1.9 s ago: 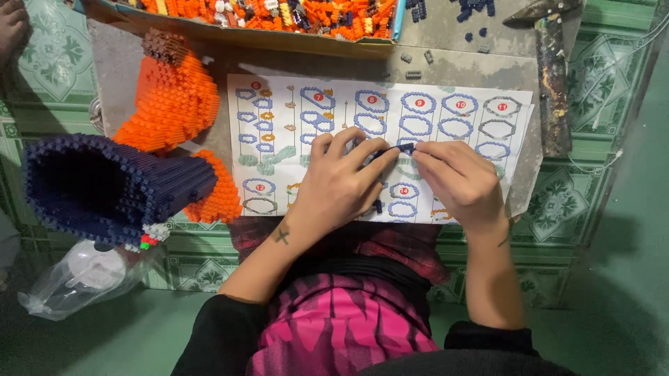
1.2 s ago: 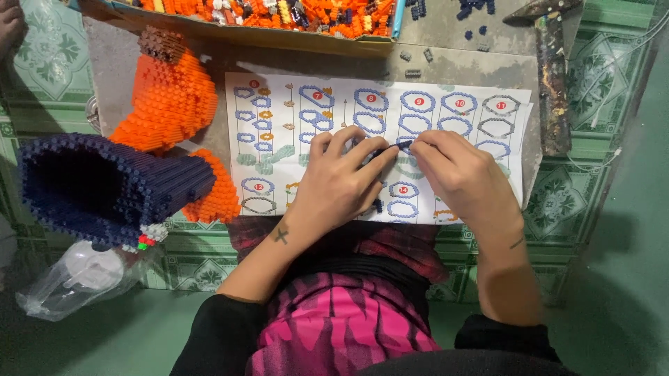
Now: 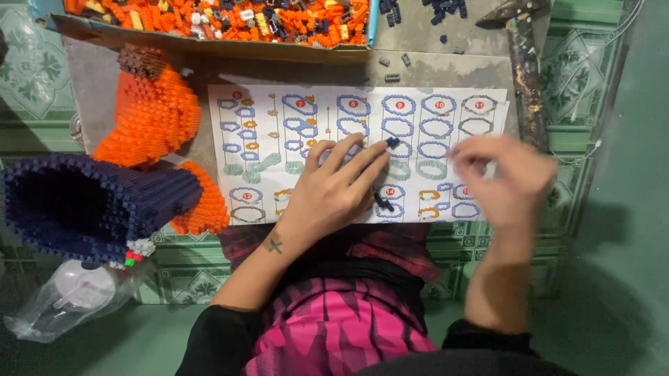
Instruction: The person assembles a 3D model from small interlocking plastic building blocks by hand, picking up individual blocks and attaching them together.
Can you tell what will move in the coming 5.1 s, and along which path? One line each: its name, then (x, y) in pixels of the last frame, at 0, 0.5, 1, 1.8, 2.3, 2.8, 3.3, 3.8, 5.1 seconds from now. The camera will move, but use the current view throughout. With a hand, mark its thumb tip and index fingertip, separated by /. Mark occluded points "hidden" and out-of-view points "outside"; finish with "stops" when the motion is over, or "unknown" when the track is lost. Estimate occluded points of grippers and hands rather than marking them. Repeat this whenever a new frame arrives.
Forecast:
small navy block: (451, 155) (396, 185) (405, 170) (397, 153) (394, 153) hidden hidden hidden hidden
left hand: (367, 180)/(384, 148) (370, 176)/(389, 149) (380, 185)/(389, 153) (388, 195)/(388, 158) (389, 196)/(387, 159) (388, 196)/(388, 158) (384, 189)/(386, 157) (381, 188)/(385, 150) (377, 188)/(390, 150)
right hand: (457, 157)/(458, 153) (399, 189)/(395, 182) (408, 170)/(405, 171) (403, 155)/(400, 154) (401, 153)/(399, 155) (399, 153)/(397, 154) (394, 162)/(392, 159) (563, 79)/(558, 58) (485, 24)/(486, 7)

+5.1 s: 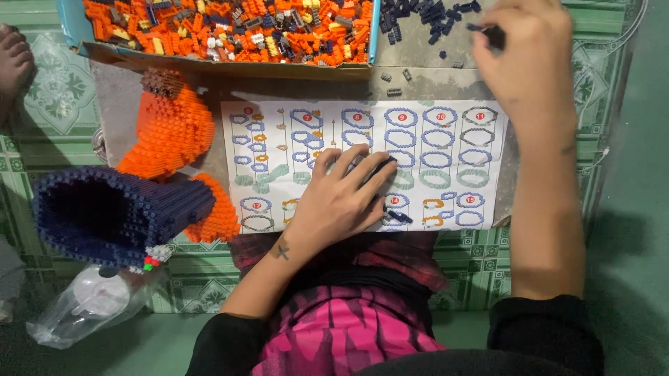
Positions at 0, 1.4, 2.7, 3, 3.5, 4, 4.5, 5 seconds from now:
small navy block: (474, 28) (406, 172) (398, 160) (398, 161) (398, 162) (398, 162) hidden hidden
right hand: (479, 37)/(480, 21) (416, 176)/(412, 169) (408, 165)/(402, 160) (406, 165)/(402, 162) (406, 167)/(404, 164) (407, 167)/(404, 163) (403, 167)/(401, 164) (401, 166)/(400, 162)

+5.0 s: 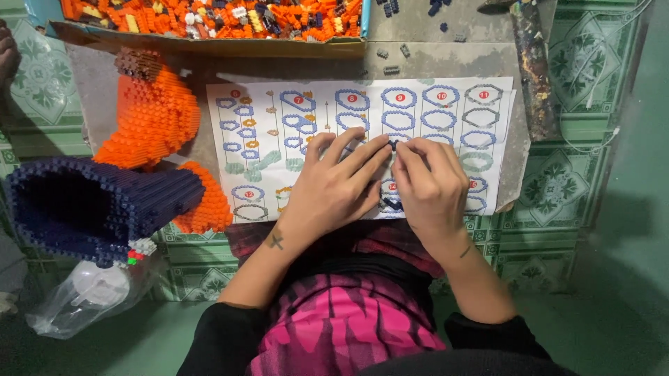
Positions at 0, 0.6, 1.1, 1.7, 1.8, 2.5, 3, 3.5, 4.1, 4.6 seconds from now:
small navy block: hidden hidden hidden hidden outside (422, 91) (402, 153) (401, 151) (401, 141) (401, 141)
right hand: (401, 149)/(399, 145) (401, 148)/(396, 144) (395, 153)/(394, 141) outside (464, 1)/outside (420, 137)/(419, 136) (406, 157)/(402, 152) (404, 156)/(402, 151) (408, 147)/(404, 141) (409, 147)/(405, 141)

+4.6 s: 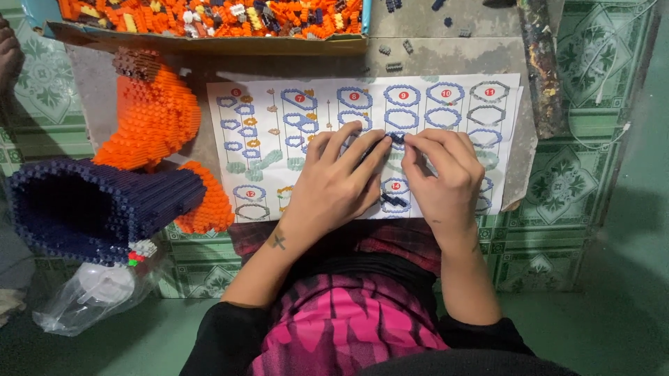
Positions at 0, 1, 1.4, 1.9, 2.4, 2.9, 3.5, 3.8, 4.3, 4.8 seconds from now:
right hand: (411, 144)/(407, 139) (407, 144)/(403, 140) (405, 141)/(399, 140) (414, 145)/(410, 140) (409, 143)/(406, 138) (409, 145)/(403, 142) (405, 143)/(403, 140) (404, 143)/(405, 143) (403, 149)/(401, 146) (435, 100)/(437, 103)

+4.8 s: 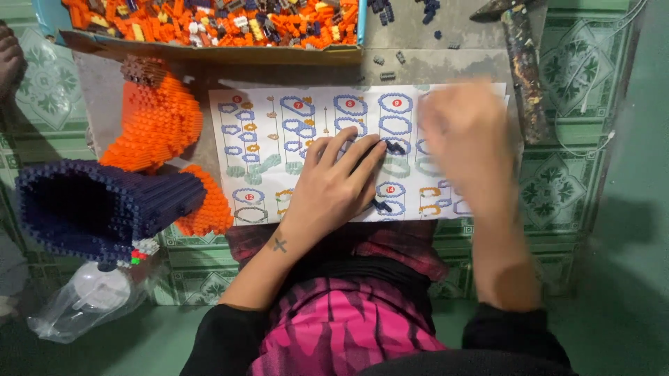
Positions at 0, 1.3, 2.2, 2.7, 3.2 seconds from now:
small navy block: hidden (470, 174) (402, 160) (401, 148) (399, 148)
right hand: (429, 104)/(431, 107) (473, 181)/(477, 169) (403, 163)/(404, 162) (406, 145)/(407, 149) (404, 145)/(404, 146)

